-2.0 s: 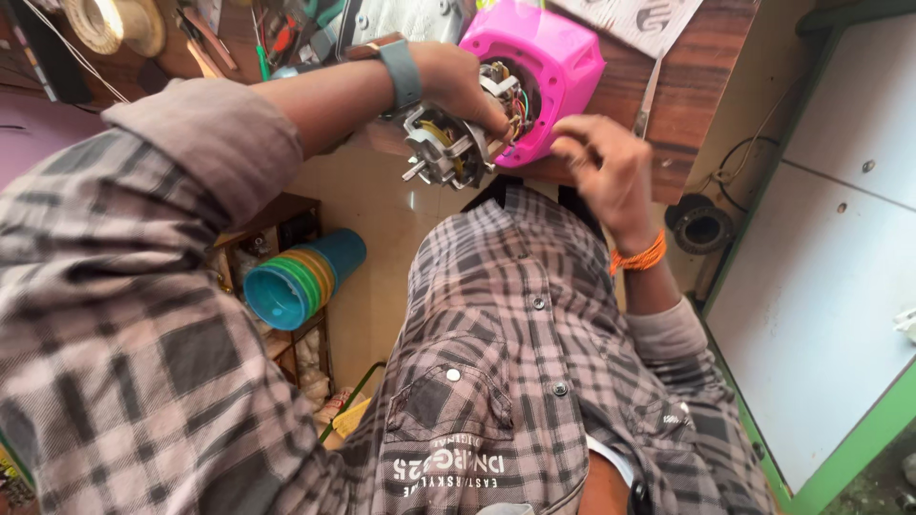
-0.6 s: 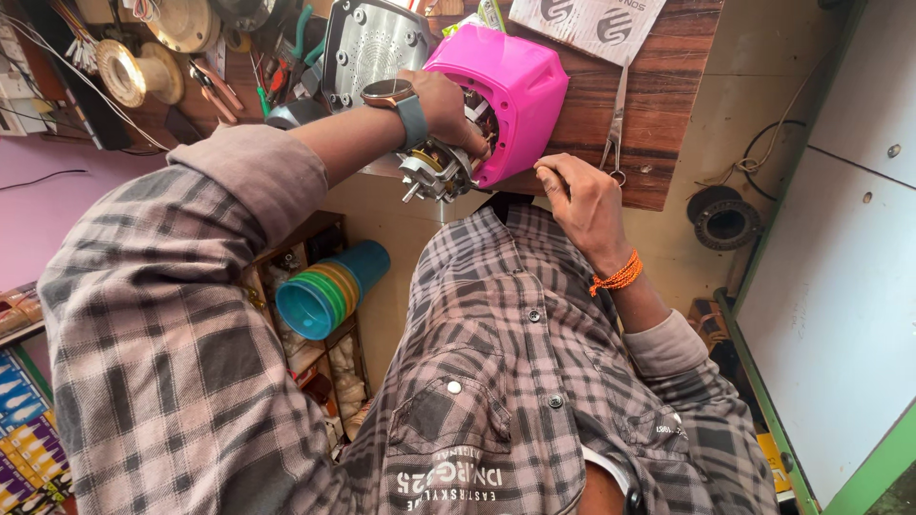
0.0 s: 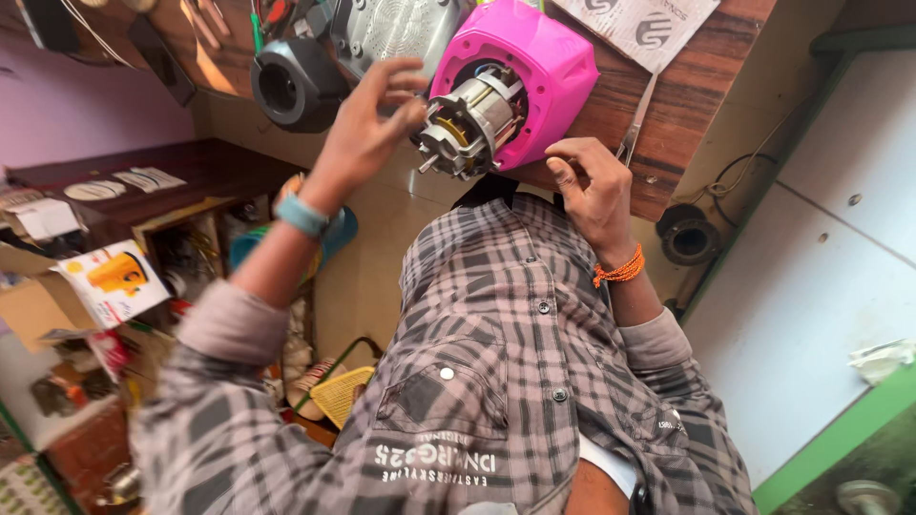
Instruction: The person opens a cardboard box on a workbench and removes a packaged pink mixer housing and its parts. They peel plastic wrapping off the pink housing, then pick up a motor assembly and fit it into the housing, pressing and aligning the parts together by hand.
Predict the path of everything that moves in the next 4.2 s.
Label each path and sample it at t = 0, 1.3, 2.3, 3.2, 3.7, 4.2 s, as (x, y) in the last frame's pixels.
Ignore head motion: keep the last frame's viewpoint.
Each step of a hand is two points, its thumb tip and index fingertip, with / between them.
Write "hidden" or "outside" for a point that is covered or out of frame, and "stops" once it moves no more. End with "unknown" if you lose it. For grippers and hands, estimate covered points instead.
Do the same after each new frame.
metal motor assembly: (469, 124) (489, 116) (473, 119) (524, 129) (479, 131) (465, 141)
pink mixer housing: (521, 74) (522, 72) (514, 93) (531, 115) (527, 108) (518, 112)
left hand: (430, 118)/(416, 67) (511, 142)/(450, 96) (493, 147)/(441, 93) (540, 164)/(520, 95) (488, 156)/(451, 99) (473, 173)/(426, 126)
right hand: (549, 159)/(554, 150) (570, 66)/(584, 18) (545, 110)/(583, 51) (598, 107)/(622, 73) (630, 118)/(618, 109) (600, 60)/(593, 36)

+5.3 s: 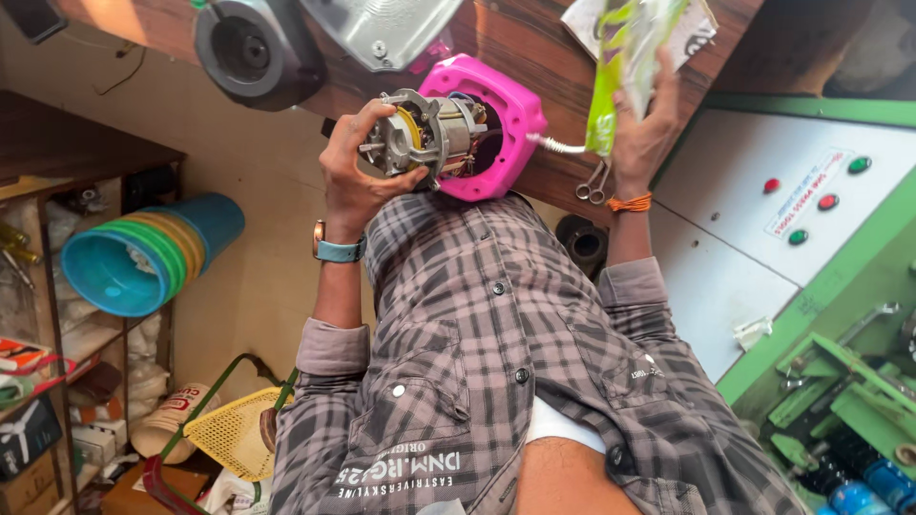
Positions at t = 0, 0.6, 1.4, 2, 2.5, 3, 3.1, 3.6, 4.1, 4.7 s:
metal motor assembly: (425, 136) (469, 113) (455, 147) (460, 146) (462, 132) (485, 127) (487, 126) (479, 146) (483, 127) (478, 129)
pink mixer housing: (481, 126) (481, 126) (481, 126) (481, 126) (481, 126) (481, 126) (481, 126) (464, 117) (469, 117) (473, 116)
power cord in green plastic packet: (633, 57) (603, 42) stops
left hand: (427, 165)/(387, 105) (473, 146)/(458, 75) (466, 178)/(445, 116) (476, 171)/(442, 111) (482, 150)/(438, 92) (501, 148)/(467, 73) (507, 145)/(474, 75) (498, 194)/(441, 89) (471, 179)/(440, 81) (478, 177)/(437, 82)
right hand: (615, 92)/(660, 47) (637, 108)/(632, 99) (647, 133)/(643, 125) (541, 89)/(532, 85) (545, 102)/(544, 97) (475, 175)/(486, 87) (477, 175)/(497, 93) (480, 176)/(501, 123) (479, 177)/(492, 122) (487, 174)/(496, 129)

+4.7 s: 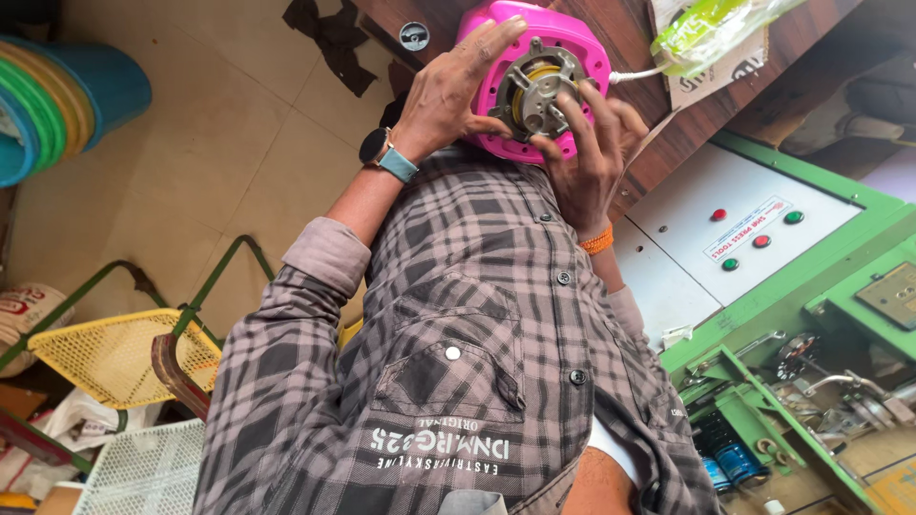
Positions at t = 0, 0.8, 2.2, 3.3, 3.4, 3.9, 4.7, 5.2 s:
metal motor assembly: (541, 94) (548, 111) (554, 114) (527, 82) (536, 84) (590, 70) (593, 73) (642, 35)
pink mixer housing: (532, 77) (538, 83) (546, 92) (518, 67) (527, 71) (579, 64) (555, 74) (586, 54)
left hand: (508, 141)/(516, 27) (504, 158)/(535, 27) (512, 120)/(515, 20) (476, 87)/(449, 27) (495, 99)/(462, 28) (546, 108)/outside (468, 113)/(475, 67) (494, 104)/(483, 68)
right hand: (529, 144)/(566, 103) (556, 121)/(570, 114) (606, 148)/(614, 136) (569, 121)/(589, 71) (572, 127)/(595, 74) (587, 112)/(637, 82) (555, 109)/(612, 33) (611, 35)/outside

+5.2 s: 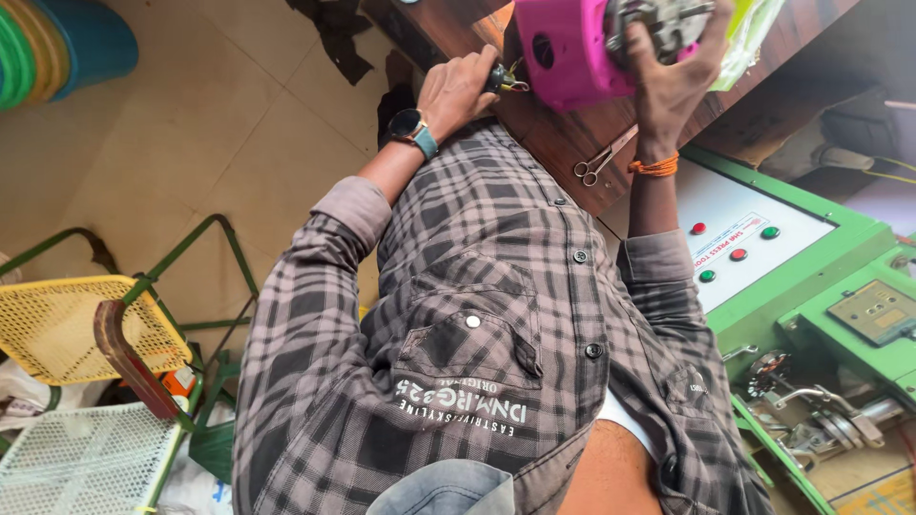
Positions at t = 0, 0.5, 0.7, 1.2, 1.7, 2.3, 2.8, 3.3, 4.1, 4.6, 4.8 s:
metal motor assembly: (661, 24) (690, 25) (707, 24) (677, 37) (625, 56) (620, 61) stops
pink mixer housing: (601, 46) (619, 42) (630, 38) (627, 42) (583, 54) stops
small black wired switch: (501, 77) (520, 43) (536, 37) hidden hidden hidden hidden hidden hidden hidden hidden
left hand: (503, 92)/(496, 51) (518, 54)/(524, 6) (546, 46)/outside (525, 53)/(551, 14) (508, 6)/outside (497, 29)/(506, 14) (677, 28)/(689, 8) (692, 15)/(683, 2) outside (448, 76)/(453, 66) (551, 89)/(558, 50)
right hand: (628, 26)/outside (669, 31)/outside (685, 28)/outside (647, 48)/(724, 15) (590, 76)/(656, 25) (643, 160)/(633, 155) (643, 150)/(633, 148) (633, 120)/(645, 105) (684, 110)/(678, 106) (699, 99)/(681, 94) (696, 133)/(680, 132)

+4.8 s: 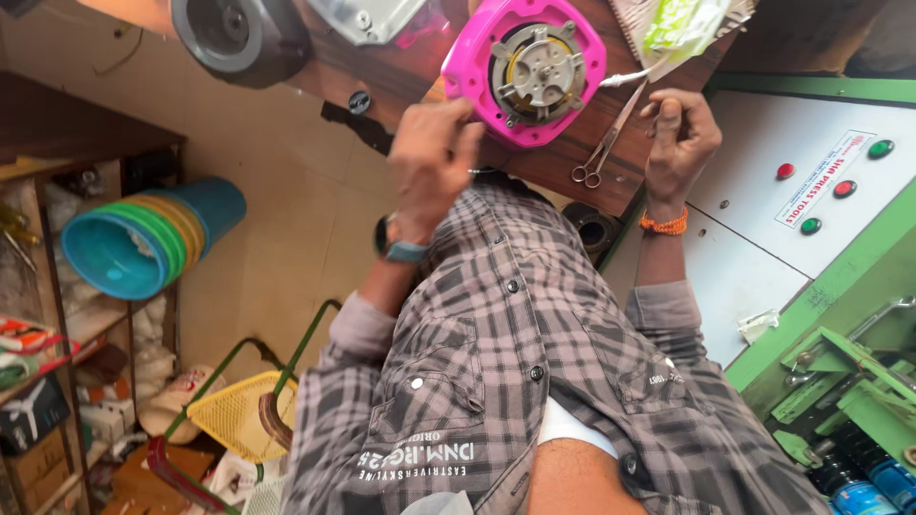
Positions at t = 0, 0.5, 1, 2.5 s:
glossy vented base cover: (366, 16) (366, 16) (366, 16) outside
left hand: (478, 131)/(463, 100) (551, 104)/(537, 9) (543, 102)/outside outside
right hand: (669, 98)/(657, 100) (709, 166)/(692, 163) (734, 158)/(715, 156) (647, 82)/(640, 81)

